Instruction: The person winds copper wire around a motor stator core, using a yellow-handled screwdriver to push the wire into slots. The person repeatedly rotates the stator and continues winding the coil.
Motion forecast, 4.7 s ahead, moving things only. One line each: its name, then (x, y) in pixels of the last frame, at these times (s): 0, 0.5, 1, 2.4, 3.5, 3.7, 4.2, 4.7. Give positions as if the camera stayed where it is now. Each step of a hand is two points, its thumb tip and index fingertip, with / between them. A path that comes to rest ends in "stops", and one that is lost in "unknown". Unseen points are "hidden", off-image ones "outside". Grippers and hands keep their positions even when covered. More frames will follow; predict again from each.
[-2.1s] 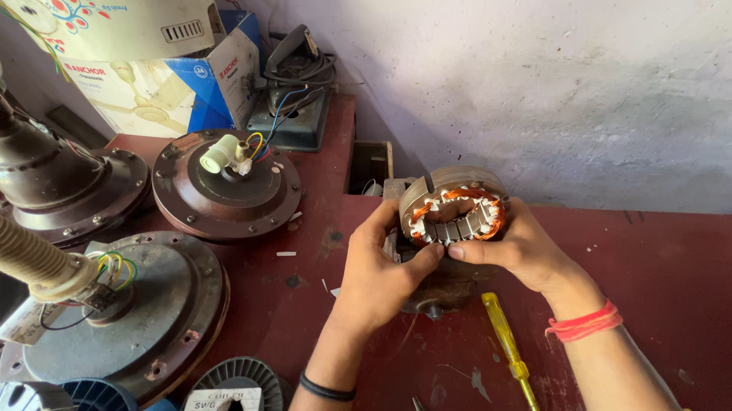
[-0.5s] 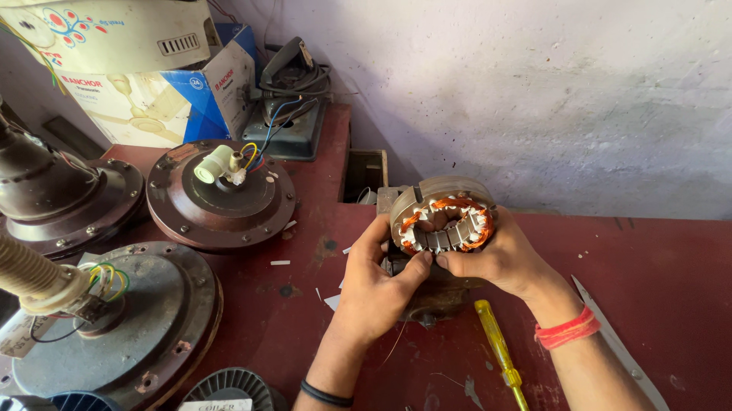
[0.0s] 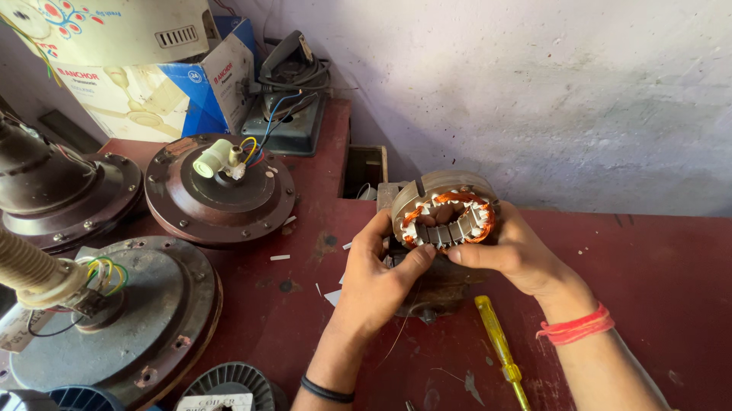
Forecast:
spool of copper wire: (229, 394) (229, 394) (229, 394) (229, 394) (229, 394) (267, 399) (302, 336) (223, 323)
thin copper wire strand: (398, 336) (398, 336) (398, 336) (398, 336) (412, 323) (425, 353) (489, 339) (478, 299)
left hand: (434, 249)/(427, 218) (436, 253)/(428, 218) (440, 250)/(431, 217) (445, 265)/(428, 228) outside outside/(283, 340) (279, 333)/(255, 314) (139, 332)/(186, 290)
right hand: (456, 254)/(436, 207) (454, 258)/(437, 225) (458, 258)/(437, 218) (456, 268)/(445, 238) (435, 381)/(436, 355) outside outside (465, 402)/(480, 390)

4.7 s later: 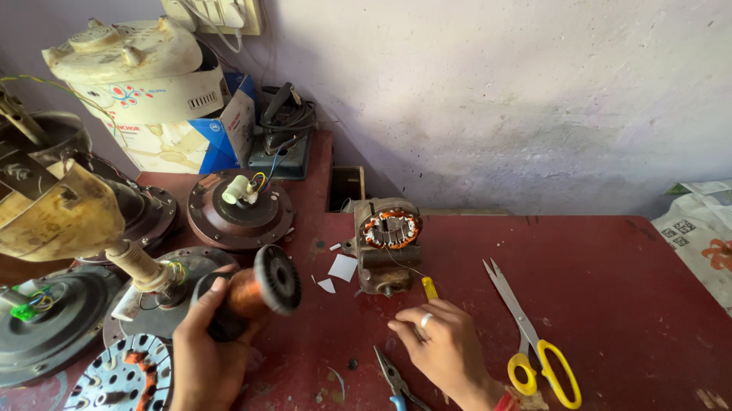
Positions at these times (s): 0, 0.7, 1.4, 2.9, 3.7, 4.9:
spool of copper wire: (249, 293) (290, 301) (238, 278) (265, 301) (259, 317) hidden
thin copper wire strand: (409, 269) (400, 262) (423, 259) (407, 272) (368, 311) (351, 321)
left hand: (218, 286)/(233, 269) (281, 288)/(259, 265) (222, 276)/(193, 249) (239, 300)/(230, 267) (269, 302)/(232, 275) (392, 255)/(395, 228)
right hand: (392, 324)/(400, 316) (368, 347)/(369, 314) (415, 337)/(411, 329) (369, 343)/(371, 329) (410, 324)/(414, 326) (388, 264)/(393, 251)

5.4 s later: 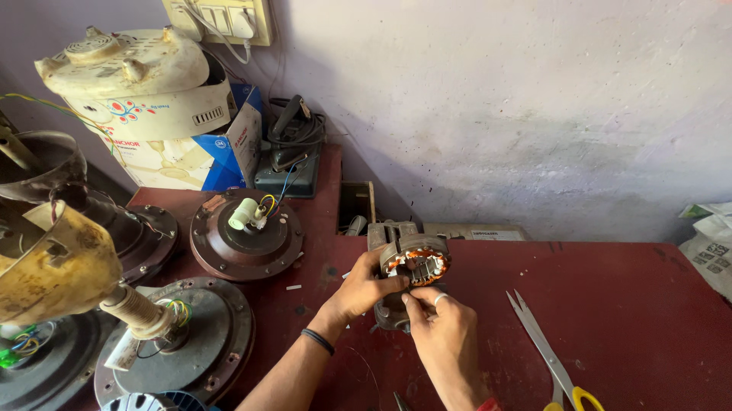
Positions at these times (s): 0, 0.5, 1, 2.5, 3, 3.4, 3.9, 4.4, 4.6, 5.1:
thin copper wire strand: (366, 363) (366, 370) (362, 371) (426, 300) (406, 344) (401, 335) (411, 284) (405, 283) (405, 275) (402, 275)
left hand: (406, 283)/(412, 262) (412, 289)/(412, 266) (416, 292)/(413, 264) (415, 296)/(412, 263) (414, 296)/(410, 264) (380, 276)/(405, 256) (372, 265)/(405, 254) (373, 264)/(406, 258) (374, 264)/(405, 259) (373, 258)/(396, 265)
right hand: (408, 300)/(410, 295) (407, 299)/(411, 297) (410, 315)/(413, 311) (439, 300)/(437, 305) (420, 276)/(426, 280) (411, 264)/(419, 262) (413, 289)/(419, 279) (408, 290)/(409, 280) (408, 277)/(411, 270) (408, 282)/(407, 269)

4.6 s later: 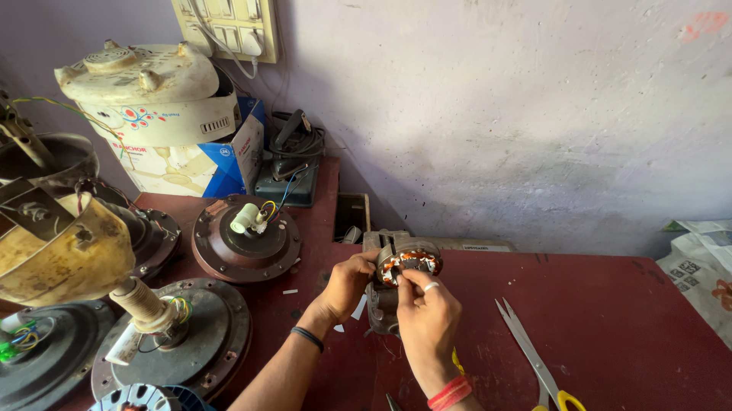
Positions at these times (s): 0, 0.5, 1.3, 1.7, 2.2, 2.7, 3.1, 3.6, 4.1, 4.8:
thin copper wire strand: (399, 276) (396, 276) (407, 301) (406, 288) (408, 280) (412, 285) (397, 386) (394, 381) (394, 377) (391, 371)
left hand: (370, 265)/(400, 262) (370, 260)/(391, 268) (368, 265)/(398, 264) (368, 263)/(397, 262) (369, 265)/(395, 265) (372, 280)/(398, 268) (376, 283)/(400, 266) (373, 279)/(396, 268) (372, 272)/(402, 262) (396, 293)/(398, 270)
right hand: (402, 278)/(405, 271) (402, 283)/(401, 270) (411, 310)/(409, 304) (410, 297)/(418, 292) (408, 286)/(411, 288) (413, 286)/(413, 294) (407, 289)/(410, 294) (414, 288)/(410, 295) (402, 300)/(403, 299) (395, 308)/(397, 310)

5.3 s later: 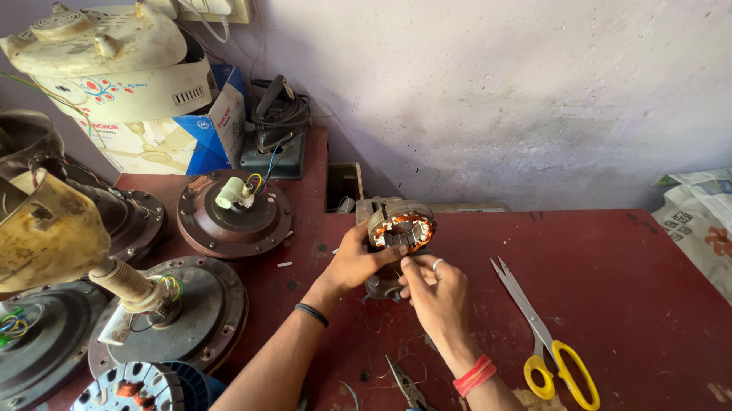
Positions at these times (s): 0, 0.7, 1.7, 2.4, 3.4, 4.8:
thin copper wire strand: (387, 320) (393, 308) (399, 277) (394, 287) (392, 308) (397, 275)
right hand: (407, 262)/(404, 265) (410, 253)/(409, 262) (412, 254)/(409, 265) (394, 294)/(395, 294) (410, 246)/(422, 242) (408, 276)/(418, 268)

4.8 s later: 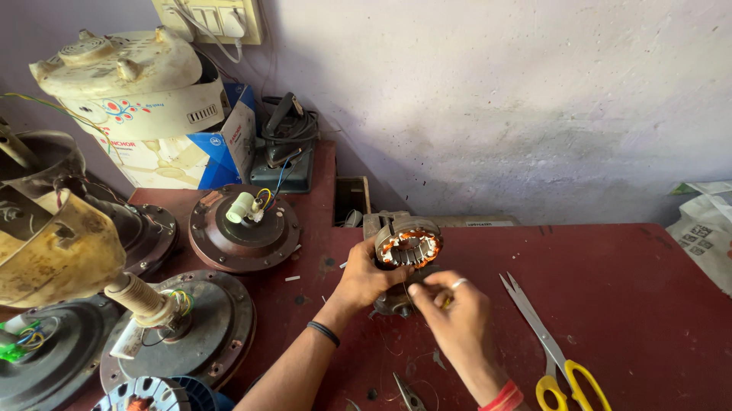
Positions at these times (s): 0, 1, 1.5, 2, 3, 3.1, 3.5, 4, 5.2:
thin copper wire strand: (406, 291) (423, 336) (416, 335) (414, 302) (407, 349) (409, 350) (409, 348) (430, 338) (402, 280)
left hand: (411, 272)/(408, 246) (409, 271)/(408, 248) (407, 274)/(408, 246) (409, 275)/(407, 250) (404, 273)/(407, 249) (399, 273)/(407, 250) (390, 271)/(403, 243) (379, 265)/(401, 246) (375, 263)/(393, 256)
right hand: (417, 291)/(427, 283) (436, 388)/(442, 388) (454, 367)/(457, 353) (414, 302)/(412, 300) (409, 264)/(412, 259) (408, 259)/(411, 253) (406, 256)/(411, 248) (400, 252)/(404, 255) (402, 292)/(404, 285)

